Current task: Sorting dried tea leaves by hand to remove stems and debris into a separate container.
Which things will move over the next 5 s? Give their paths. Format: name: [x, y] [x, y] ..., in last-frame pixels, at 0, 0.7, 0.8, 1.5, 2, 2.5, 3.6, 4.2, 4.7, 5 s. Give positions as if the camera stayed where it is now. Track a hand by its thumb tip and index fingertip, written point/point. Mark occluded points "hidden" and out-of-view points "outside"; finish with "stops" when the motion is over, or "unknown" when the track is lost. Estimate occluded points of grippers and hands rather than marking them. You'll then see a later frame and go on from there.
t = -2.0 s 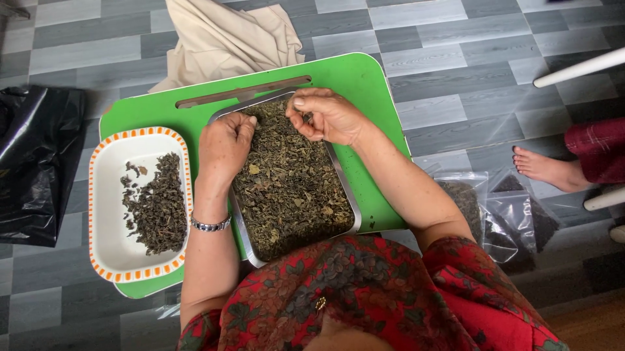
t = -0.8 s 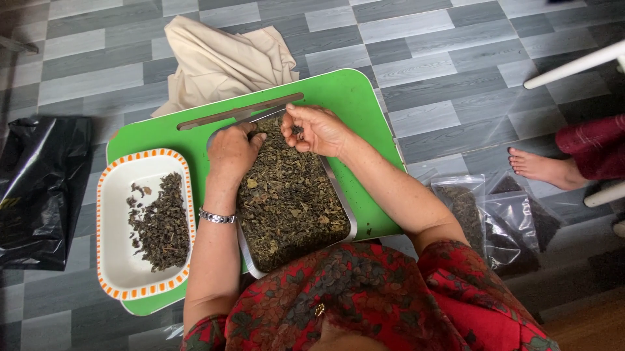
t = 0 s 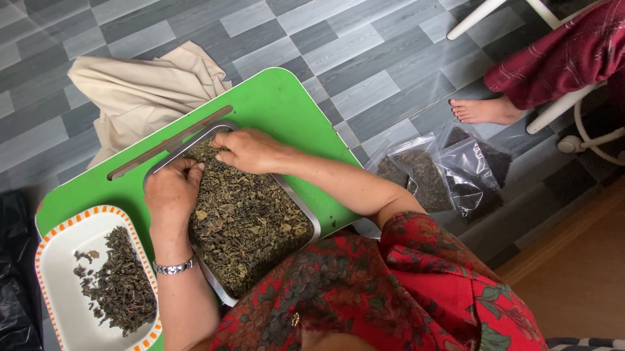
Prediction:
left hand: [199, 167]/[198, 165] [192, 162]/[195, 166] [187, 159]/[196, 166] [160, 152]/[181, 162] [150, 152]/[166, 156] [169, 156]/[182, 152] [185, 156]/[194, 153] stops
right hand: [221, 156]/[214, 148] [224, 167]/[217, 164] [217, 168]/[213, 164] [212, 161]/[203, 161] [220, 164]/[216, 172] [207, 149]/[214, 157] [231, 161]/[227, 159] [221, 173]/[223, 178] stops

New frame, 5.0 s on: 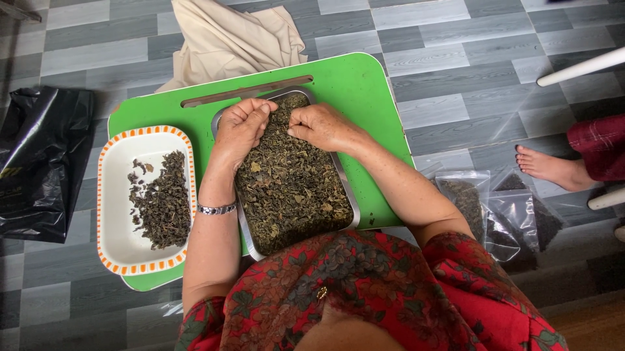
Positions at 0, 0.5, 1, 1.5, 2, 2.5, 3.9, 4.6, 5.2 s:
left hand: [267, 107]/[275, 106] [245, 87]/[252, 78] [241, 105]/[257, 100] [157, 140]/[169, 127] [135, 148]/[133, 141] [216, 161]/[227, 156] [234, 102]/[227, 92] [225, 101]/[223, 93] [225, 99]/[226, 95]
right hand: [292, 131]/[292, 134] [279, 103]/[280, 108] [233, 151]/[226, 135] [328, 69]/[314, 71] [335, 72]/[320, 81] [332, 75]/[319, 86] [323, 80]/[322, 79] [321, 82]/[319, 82] [320, 82]/[318, 84]

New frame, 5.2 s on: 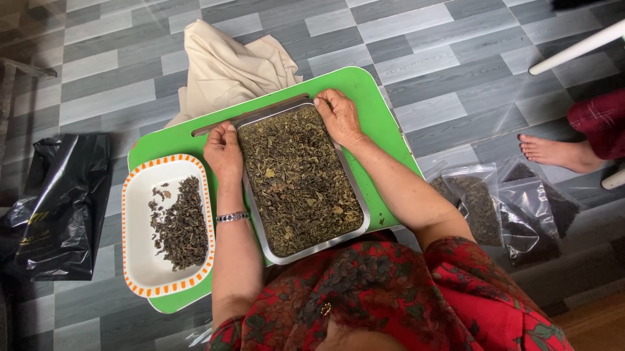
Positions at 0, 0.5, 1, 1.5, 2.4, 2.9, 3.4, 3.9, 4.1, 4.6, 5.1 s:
right hand: [316, 100]/[315, 102] [316, 101]/[315, 100] [315, 99]/[315, 100] [314, 101]/[313, 102] [314, 101]/[313, 102] [309, 103]/[308, 100] [289, 145]/[287, 134] [296, 134]/[291, 129] [297, 117]/[294, 119] [299, 140]/[300, 131] [298, 121]/[288, 120]

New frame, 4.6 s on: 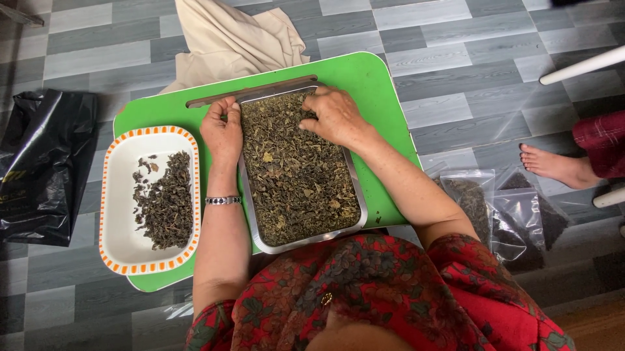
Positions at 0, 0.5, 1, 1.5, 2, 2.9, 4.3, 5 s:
left hand: [234, 106]/[235, 99] [235, 107]/[235, 99] [235, 106]/[235, 99] [235, 107]/[235, 99] [272, 107]/[266, 113] [243, 93]/[245, 95] [236, 91]/[239, 87] [271, 138]/[271, 125]
right hand: [303, 123]/[305, 114] [305, 103]/[294, 100] [302, 130]/[304, 121] [304, 107]/[305, 105] [304, 102]/[308, 96] [302, 131]/[299, 120] [277, 155]/[266, 143] [304, 124]/[297, 120]

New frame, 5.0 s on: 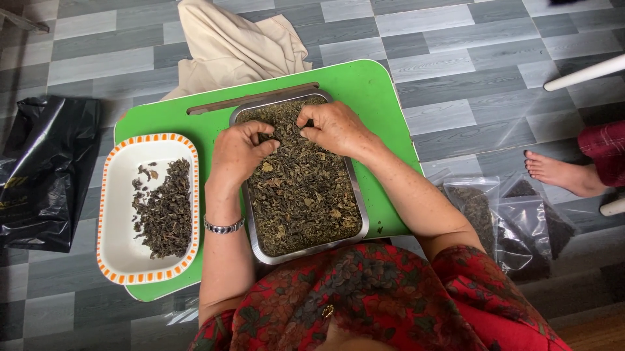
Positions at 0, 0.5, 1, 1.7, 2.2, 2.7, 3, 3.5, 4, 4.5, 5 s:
left hand: [272, 146]/[273, 133] [281, 136]/[280, 129] [247, 115]/[253, 108] [276, 149]/[270, 138] [272, 133]/[271, 133] [256, 115]/[266, 121] [241, 117]/[256, 111] [241, 111]/[249, 112] [258, 155]/[248, 144] [280, 157]/[277, 148] [266, 145]/[270, 143]
right hand: [305, 131]/[299, 128] [307, 125]/[302, 125] [297, 130]/[295, 129] [307, 107]/[310, 104] [313, 105]/[314, 97] [303, 114]/[303, 109] [299, 119]/[298, 114] [292, 160]/[284, 155] [314, 133]/[312, 127] [307, 157]/[297, 138] [304, 132]/[298, 122]

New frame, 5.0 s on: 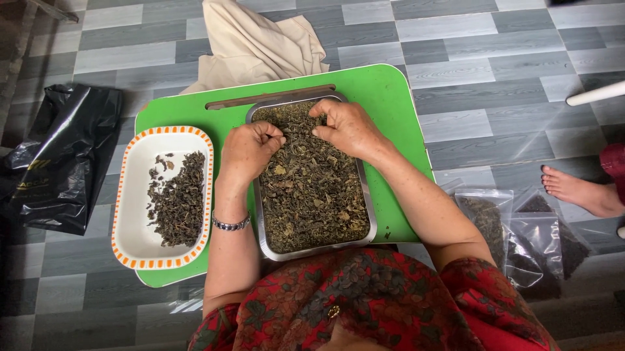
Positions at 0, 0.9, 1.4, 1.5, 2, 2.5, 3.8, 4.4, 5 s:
left hand: [280, 142]/[284, 141] [276, 121]/[277, 128] [260, 120]/[270, 114] [261, 117]/[274, 116] [296, 153]/[286, 146] [282, 136]/[284, 135] [294, 153]/[293, 147] [275, 123]/[281, 126] [259, 117]/[267, 114]
right hand: [318, 132]/[313, 122] [304, 165]/[304, 137] [317, 124]/[312, 112] [319, 126]/[314, 117] [319, 129]/[316, 127] [324, 127]/[319, 125] [316, 138]/[311, 133] [315, 108]/[311, 122] [325, 101]/[321, 103]

